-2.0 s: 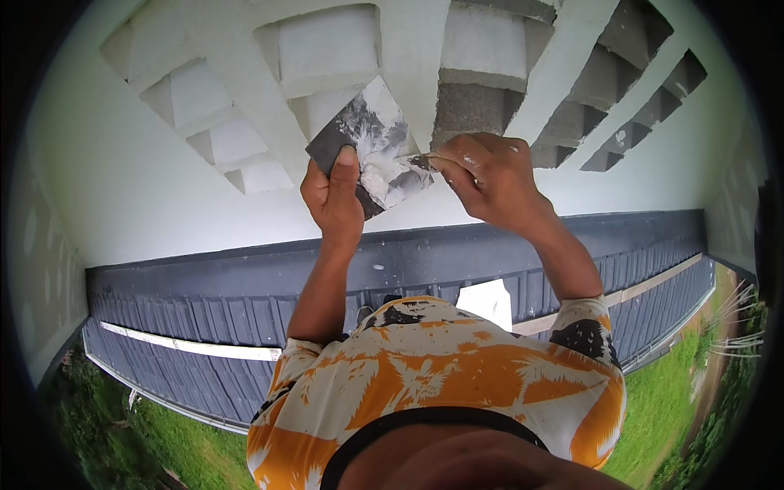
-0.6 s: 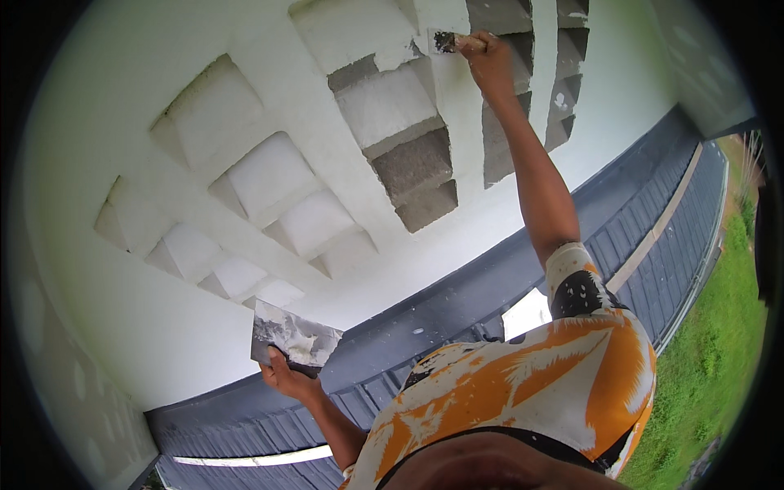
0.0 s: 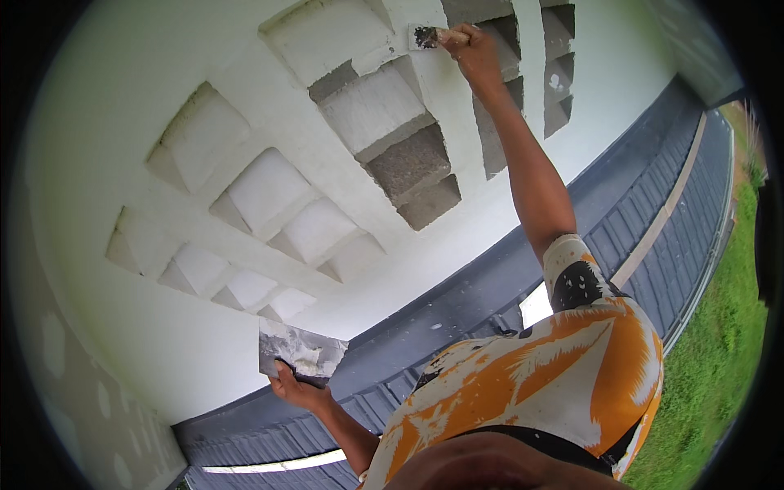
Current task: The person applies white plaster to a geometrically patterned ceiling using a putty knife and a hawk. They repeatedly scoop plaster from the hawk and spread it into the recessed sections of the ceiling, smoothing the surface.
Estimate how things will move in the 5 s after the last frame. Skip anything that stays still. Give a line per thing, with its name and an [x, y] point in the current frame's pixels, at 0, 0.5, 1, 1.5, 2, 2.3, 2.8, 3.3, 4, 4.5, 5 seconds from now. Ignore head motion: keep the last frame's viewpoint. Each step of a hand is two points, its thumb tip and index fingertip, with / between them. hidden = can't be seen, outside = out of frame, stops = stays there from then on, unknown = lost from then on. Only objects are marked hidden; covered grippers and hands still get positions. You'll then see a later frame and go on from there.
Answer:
wooden-handled putty knife: [436, 38] [385, 66] [391, 58] [371, 56] [421, 48] [424, 48] [432, 38] [383, 58] [390, 56] [379, 156] [371, 128]
left hand: [277, 363]/[273, 350] [274, 351]/[268, 337] [273, 353]/[268, 342] [277, 354]/[271, 339] [284, 357]/[280, 345] [283, 354]/[277, 341] [276, 355]/[275, 341] [281, 354]/[278, 337] [280, 357]/[278, 340] [282, 348]/[284, 327] [282, 363]/[283, 344]
right hand: [439, 36]/[443, 42] [390, 65]/[400, 67] [399, 56]/[405, 56] [373, 51]/[383, 56] [416, 47]/[425, 51] [428, 45]/[437, 49] [438, 36]/[447, 37] [381, 66]/[378, 66] [402, 57]/[406, 48] [388, 160]/[383, 155] [375, 136]/[364, 133]

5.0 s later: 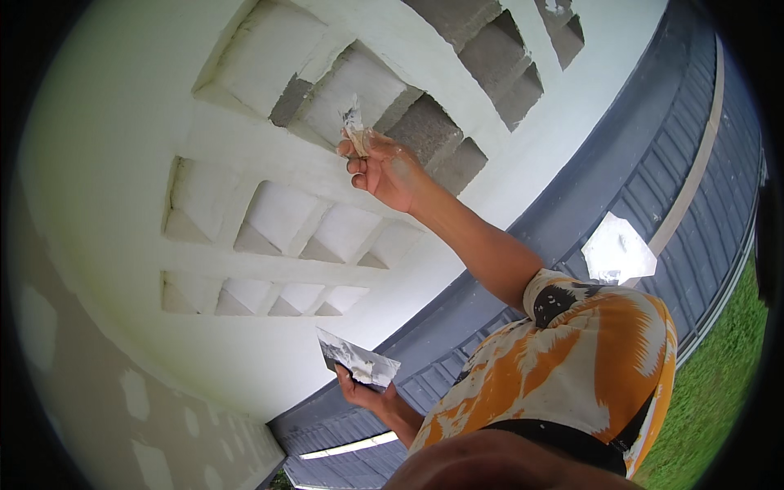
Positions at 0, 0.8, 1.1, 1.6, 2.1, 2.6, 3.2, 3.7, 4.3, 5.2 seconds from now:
square metal plaster hawk: [355, 360] [354, 367] [353, 363] [362, 351] [365, 341] [364, 338] [362, 347] [359, 355] [356, 346] [347, 348]
wooden-handled putty knife: [355, 129] [339, 69] [324, 96] [346, 43] [350, 45] [402, 109] [371, 110] [349, 66] [363, 75] [328, 152]
left hand: [338, 367]/[337, 348] [342, 375]/[335, 354] [338, 373]/[333, 351] [340, 359]/[341, 340] [342, 350]/[342, 329] [342, 350]/[339, 329] [344, 359]/[343, 339] [345, 365]/[339, 345] [338, 357]/[336, 335] [325, 359]/[323, 338]
right hand: [362, 136]/[350, 137] [342, 76]/[334, 74] [323, 117]/[319, 109] [360, 34]/[355, 25] [370, 33]/[360, 26] [412, 109]/[406, 110] [380, 104]/[360, 116] [358, 65]/[344, 70] [364, 89]/[363, 91] [341, 159]/[334, 156]

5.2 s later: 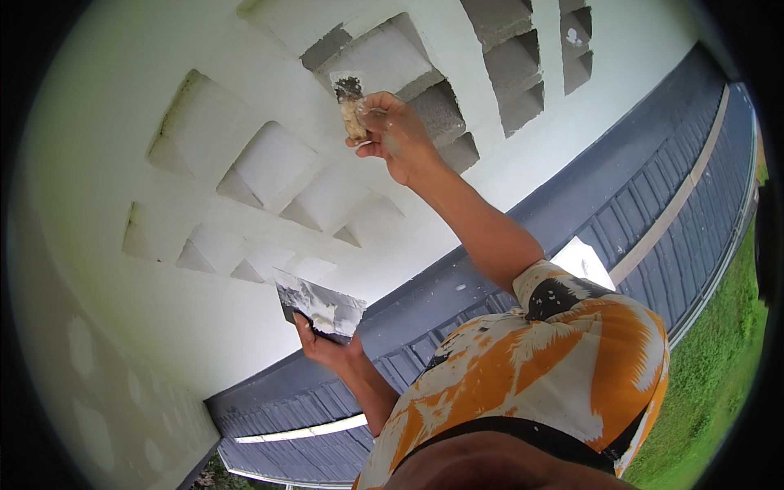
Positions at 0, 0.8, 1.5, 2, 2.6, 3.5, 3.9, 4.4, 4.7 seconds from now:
square metal plaster hawk: [318, 307] [330, 244] [334, 253] [334, 257] [326, 263] [340, 288] [327, 312] [323, 323] [319, 330]
wooden-handled putty knife: [350, 103] [376, 254] [367, 254] [367, 258] [385, 209] [382, 59] [334, 70] [322, 62] [390, 18]
left hand: [295, 316]/[295, 294] [304, 257]/[310, 246] [309, 252]/[323, 260] [307, 256]/[321, 266] [303, 282]/[305, 269] [329, 303]/[333, 292] [315, 325]/[319, 318] [311, 332]/[315, 327] [305, 337]/[310, 332]
right hand: [362, 112]/[354, 108] [393, 269]/[382, 243] [382, 262]/[373, 251] [384, 266]/[375, 255] [392, 209]/[388, 206] [382, 77]/[376, 64] [348, 93]/[347, 69] [325, 91]/[332, 77] [382, 32]/[395, 15]

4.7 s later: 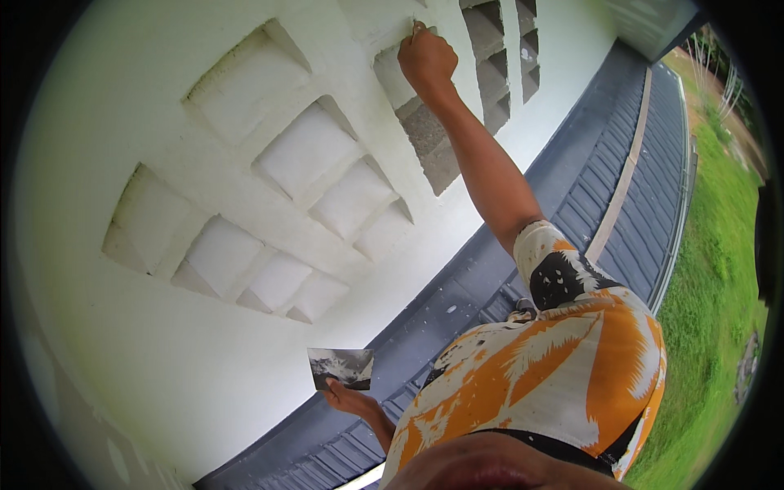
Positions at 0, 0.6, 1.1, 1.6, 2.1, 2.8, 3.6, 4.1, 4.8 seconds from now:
square metal plaster hawk: [341, 369] [343, 375] [342, 372] [341, 361] [352, 309] [355, 320] [339, 294] [353, 359] [364, 260]
wooden-handled putty knife: [415, 28] [405, 34] [422, 22] [412, 30] [363, 175] [361, 64] [402, 119] [353, 96] [412, 210]
left hand: [327, 380]/[330, 374] [330, 386]/[329, 379] [328, 384]/[330, 377] [326, 372]/[323, 364] [333, 323]/[335, 307] [344, 333]/[343, 312] [335, 306]/[339, 273] [353, 370]/[351, 348] [353, 277]/[359, 257]
right hand: [411, 37]/[417, 27] [399, 41]/[403, 40] [417, 34]/[424, 23] [404, 41]/[410, 25] [370, 185]/[356, 177] [378, 88]/[365, 65] [413, 135]/[399, 124] [363, 108]/[358, 95] [436, 201]/[423, 200]

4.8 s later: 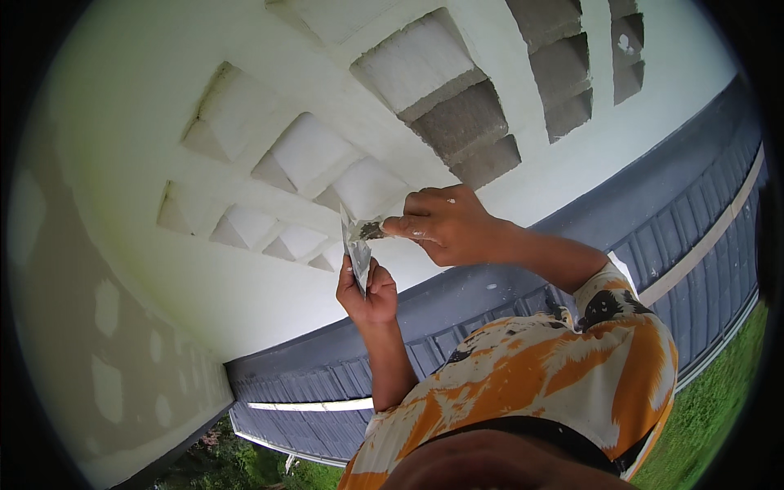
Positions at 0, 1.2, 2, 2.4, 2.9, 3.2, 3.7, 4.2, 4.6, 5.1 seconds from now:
square metal plaster hawk: [355, 249] [346, 283] [330, 271] [353, 284] [360, 300] [369, 295] [371, 299] [372, 298] [378, 294] [410, 235]
wooden-handled putty knife: [379, 229] [355, 27] [410, 104] [379, 48] [427, 18] [441, 71] [443, 57] [470, 53] [446, 93] [466, 231]
left hand: [343, 260]/[350, 246] [333, 290]/[336, 274] [320, 278]/[322, 262] [339, 290]/[344, 276] [348, 305]/[352, 294] [356, 300]/[361, 289] [357, 304]/[363, 292] [357, 304]/[364, 289] [361, 297]/[366, 281] [385, 239]/[395, 228]
right hand: [411, 222]/[393, 222] [378, 10]/[357, 17] [426, 115]/[405, 102] [370, 75]/[373, 43] [425, 44]/[428, 21] [440, 88]/[440, 75] [442, 71]/[442, 61] [477, 68]/[475, 54] [463, 107]/[454, 95] [480, 240]/[468, 228]

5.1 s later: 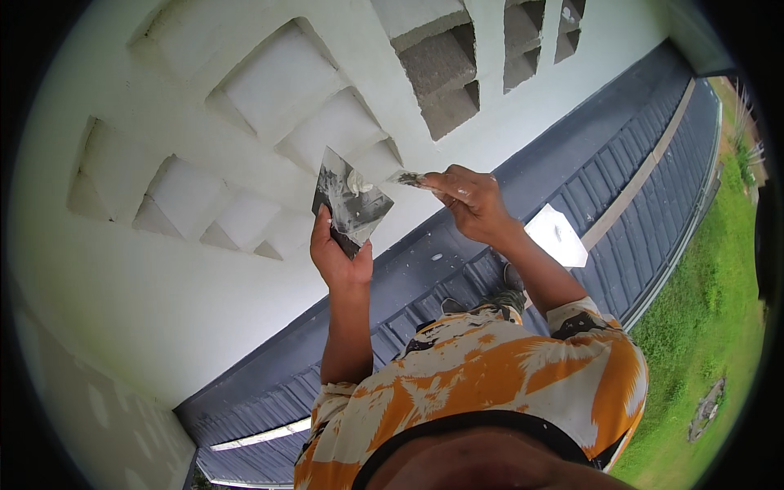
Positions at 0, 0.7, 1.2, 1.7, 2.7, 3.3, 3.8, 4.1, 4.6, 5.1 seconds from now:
square metal plaster hawk: [349, 201] [337, 162] [335, 273] [359, 316] [379, 274] [434, 196] [511, 252] [514, 254] [481, 272] [482, 270]
wooden-handled putty knife: [420, 181] [448, 159] [426, 91] [409, 73] [397, 88] [491, 182] [511, 224] [509, 235] [490, 244] [473, 252]
gray metal scraper: hidden hidden hidden hidden hidden [545, 261] [545, 261] [545, 261] [535, 282] [558, 239]
left hand: [321, 209]/[331, 195] [302, 168]/[306, 154] [317, 284]/[320, 267] [344, 329]/[346, 316] [361, 286]/[362, 271] [415, 191]/[414, 186] [500, 234]/[507, 241] [505, 241]/[510, 246] [473, 262]/[476, 264] [472, 260]/[475, 261]
right hand: [437, 189]/[423, 176] [473, 156]/[452, 148] [433, 100]/[423, 94] [419, 84]/[407, 77] [406, 103]/[396, 89] [505, 191]/[495, 179] [518, 239]/[517, 240] [525, 257]/[519, 255] [537, 278]/[537, 287] [558, 245]/[558, 246]

